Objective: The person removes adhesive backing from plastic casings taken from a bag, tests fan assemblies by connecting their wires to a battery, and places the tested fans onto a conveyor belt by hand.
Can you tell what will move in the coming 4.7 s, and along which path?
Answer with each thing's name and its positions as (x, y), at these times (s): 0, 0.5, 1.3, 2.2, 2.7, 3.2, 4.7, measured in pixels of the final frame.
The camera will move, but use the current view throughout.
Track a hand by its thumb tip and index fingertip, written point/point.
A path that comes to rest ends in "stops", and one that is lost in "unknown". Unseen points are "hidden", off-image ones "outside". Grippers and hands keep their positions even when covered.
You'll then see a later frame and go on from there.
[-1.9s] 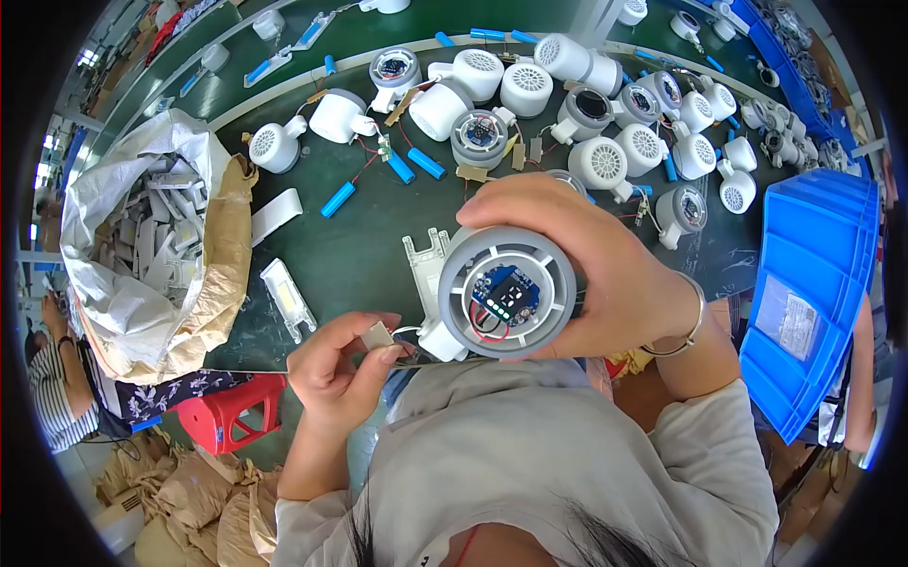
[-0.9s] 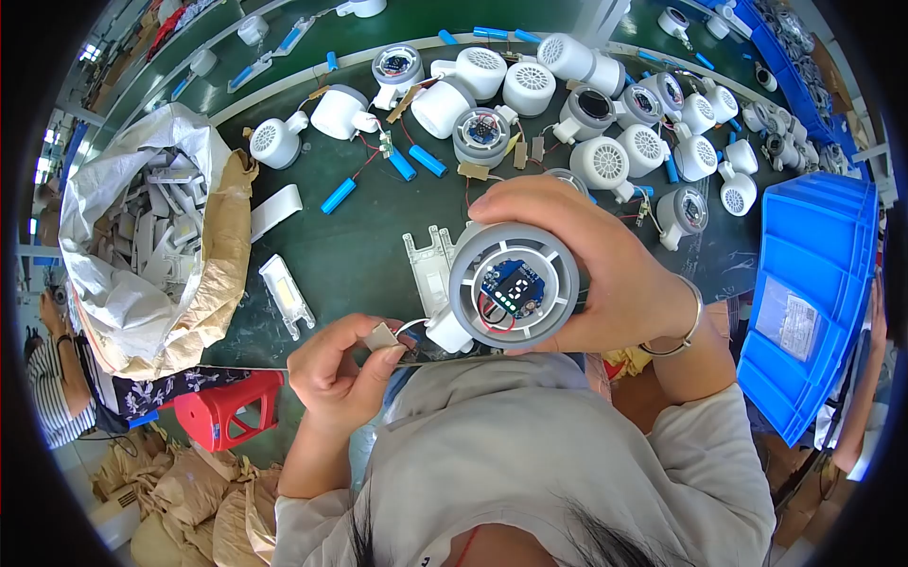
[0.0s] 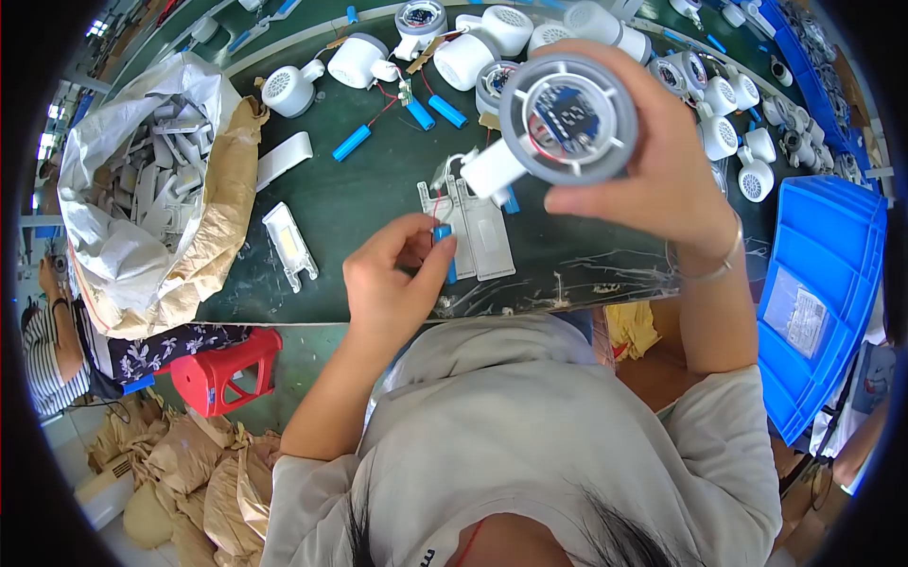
white fan head with wired battery: (566, 120) (521, 102) hidden hidden hidden hidden hidden
white plastic casing: (444, 224) (440, 198) hidden hidden hidden hidden hidden
white plastic casing: (289, 245) (289, 245) (289, 245) (360, 231) (389, 236) (384, 225) (390, 223)
white plastic casing: (284, 157) (284, 157) (284, 157) (284, 157) (284, 157) (284, 157) (348, 242)
left hand: (445, 244)/(433, 222) (438, 204)/(426, 188) outside (336, 254)/(344, 192) (413, 280)/(352, 203) (408, 278)/(362, 190) (351, 289)/(328, 201)
right hand: (548, 218)/(542, 57) (531, 143)/(509, 36) outside (389, 273)/(384, 262) (414, 238)/(406, 235) (410, 250)/(402, 237) (363, 274)/(357, 265)

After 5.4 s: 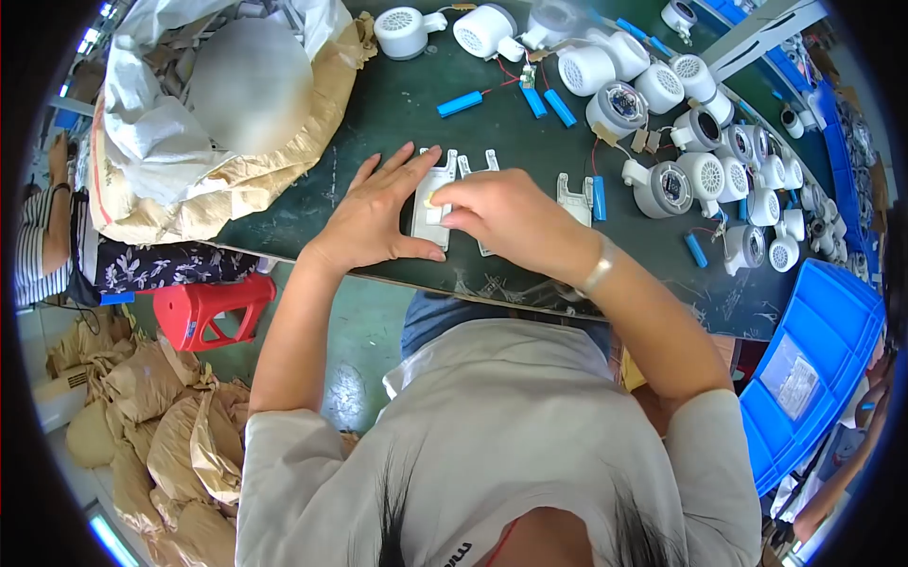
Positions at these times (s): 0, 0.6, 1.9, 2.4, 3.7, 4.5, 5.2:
white fan head with wired battery: hidden outside outside hidden hidden (562, 44) (560, 49)
white fan head with wired battery: hidden outside outside outside (397, 47) stops
yellow adhesive backing strip: (430, 201) (657, 388) hidden hidden hidden hidden hidden
right hand: (453, 225)/(443, 204) (657, 381)/(657, 375) outside outside (669, 12)/outside (527, 92)/(530, 21) (547, 100)/(533, 23)

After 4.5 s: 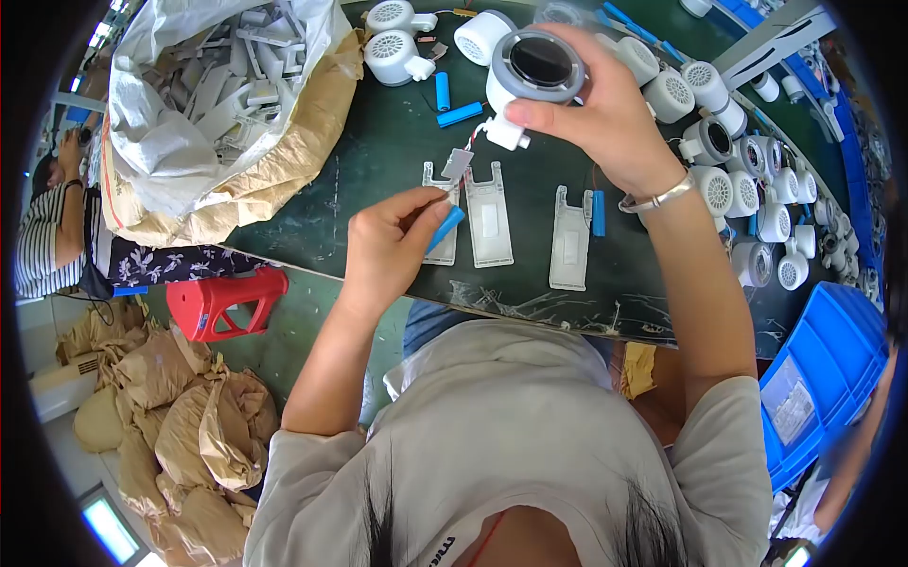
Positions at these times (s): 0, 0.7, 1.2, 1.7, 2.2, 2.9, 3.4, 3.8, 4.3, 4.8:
white fan head with wired battery: (535, 74) (538, 76) (513, 68) outside outside stops
white fan head with wired battery: outside outside outside outside outside (636, 148) (616, 127) (593, 129) outside outside
white plastic casing: (488, 218) (488, 218) (488, 218) (488, 218) (488, 218) (488, 218) (488, 218) (499, 210) outside outside
white plastic casing: (441, 217) (441, 217) (438, 202) (429, 39) outside outside stops
left hand: (441, 210)/(437, 200) (447, 317)/(456, 281) (444, 221)/(437, 205) outside outside (485, 246)/(505, 248) (481, 224)/(480, 204) (501, 218)/(492, 212) outside outside
right hand: (515, 114)/(522, 34) (528, 128)/(520, 39) (493, 132)/(501, 51) outside outside (657, 178)/(660, 116) (627, 157)/(627, 107) (612, 157)/(609, 110) outside outside

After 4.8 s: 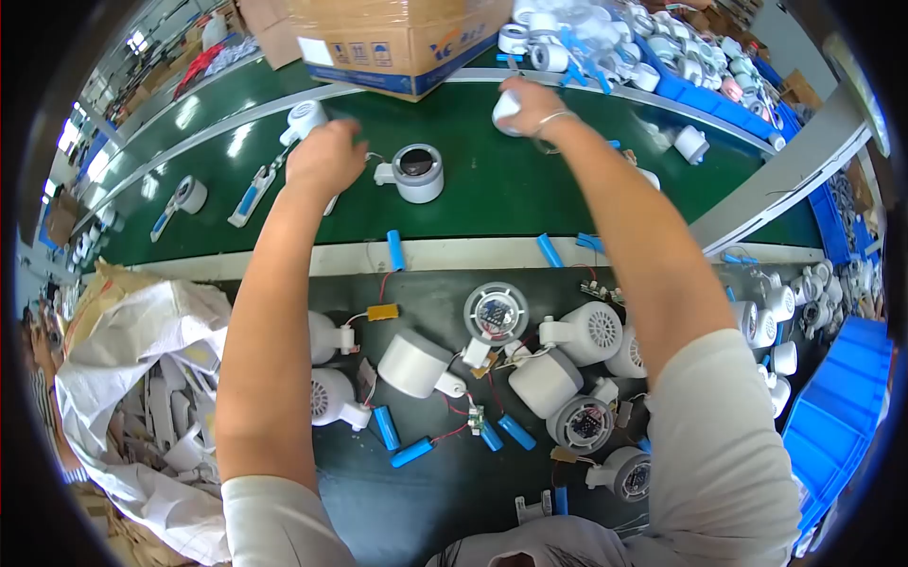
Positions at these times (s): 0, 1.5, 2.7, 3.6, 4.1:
white fan head with wired battery: (511, 111) outside outside outside (668, 532)
white plastic casing: (331, 198) (222, 229) stops
left hand: (355, 149)/(345, 137) outside outside outside outside
right hand: (495, 118)/(505, 83) outside/(612, 553) outside/(605, 562) outside/(618, 562) outside/(665, 538)

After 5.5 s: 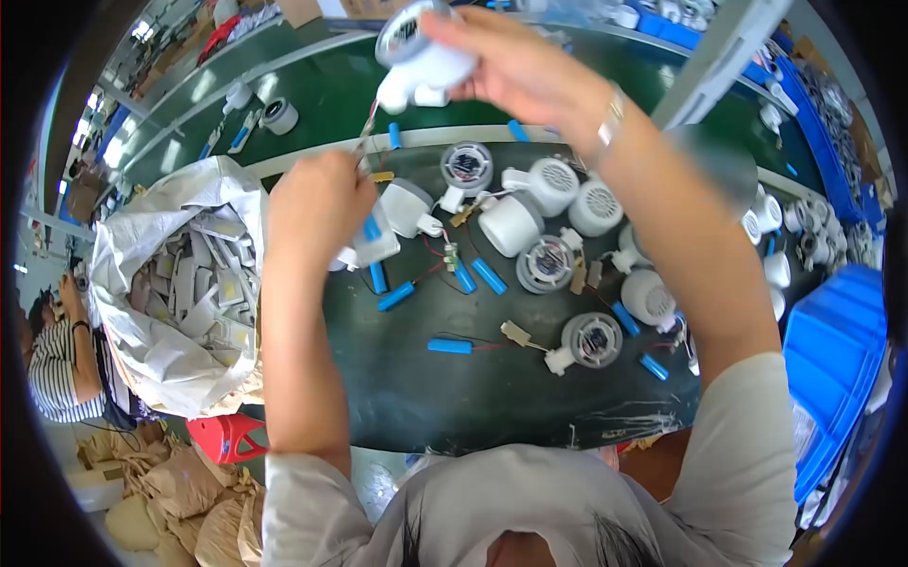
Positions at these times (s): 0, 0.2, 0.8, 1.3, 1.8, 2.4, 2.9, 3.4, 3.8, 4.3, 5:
white fan head with wired battery: (424, 50) (384, 46) (284, 97) stops
white fan head with wired battery: (430, 95) (430, 95) (432, 70) (426, 292) (422, 258) stops
white fan head with wired battery: hidden (498, 39) (498, 39) (498, 39) (498, 39) (498, 39) (498, 39) (498, 39) (498, 39) (498, 39) outside
white plastic casing: (372, 234) (344, 124) (238, 140) stops
white plastic casing: hidden hidden hidden hidden hidden (419, 415) (426, 406) (432, 407) (458, 395) stops
yellow adhesive backing strip: hidden hidden hidden hidden hidden (421, 421) (540, 452) (610, 461) (645, 463) hidden hidden
left hand: (358, 180)/(347, 183) (335, 98)/(329, 91) (340, 38)/(331, 43) (280, 338)/(266, 323) (220, 297)/(218, 292) (434, 465)/(412, 419) (432, 440)/(416, 380) (435, 441)/(414, 382) (451, 436)/(428, 384) (393, 91)/(373, 70) outside/(379, 2)
right hand: (421, 23)/(407, 34) (362, 42)/(378, 37) (444, 86)/(403, 40) (434, 329)/(369, 254) (455, 270)/(418, 238) (461, 423)/(452, 417) (439, 419)/(435, 411) (438, 406)/(434, 398) (649, 463)/(649, 461) (668, 395)/(641, 386) outside

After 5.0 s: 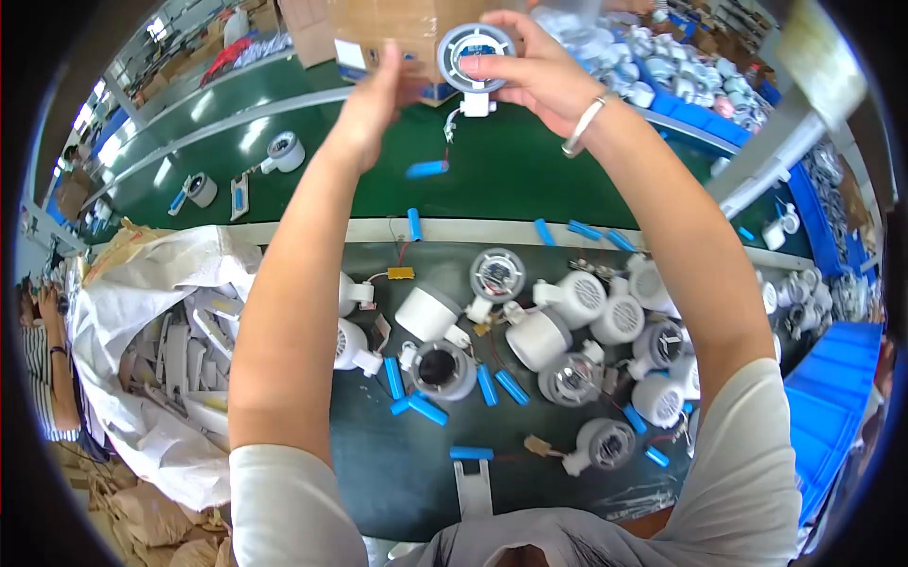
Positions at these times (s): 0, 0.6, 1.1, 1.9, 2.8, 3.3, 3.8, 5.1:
white fan head with wired battery: (475, 60) (554, 522) (532, 493) (530, 446) (446, 131) hidden hidden hidden
white fan head with wired battery: hidden hidden hidden hidden (565, 131) (617, 193) (511, 497) (519, 539)
white plastic casing: (474, 490) (474, 490) (474, 490) (474, 499) (364, 166) hidden hidden (421, 519)
left hand: (396, 45)/(418, 68) (468, 555)/(468, 515) (467, 553)/(471, 540) (479, 497)/(468, 506) (373, 157)/(362, 147) (523, 234)/(509, 196) (456, 549)/(469, 530) outside
right hand: (465, 52)/(472, 31) (546, 519)/(540, 452) (525, 511)/(516, 453) (531, 490)/(526, 430) (553, 151)/(555, 119) (655, 128)/(589, 140) (532, 465)/(499, 467) outside/(525, 511)

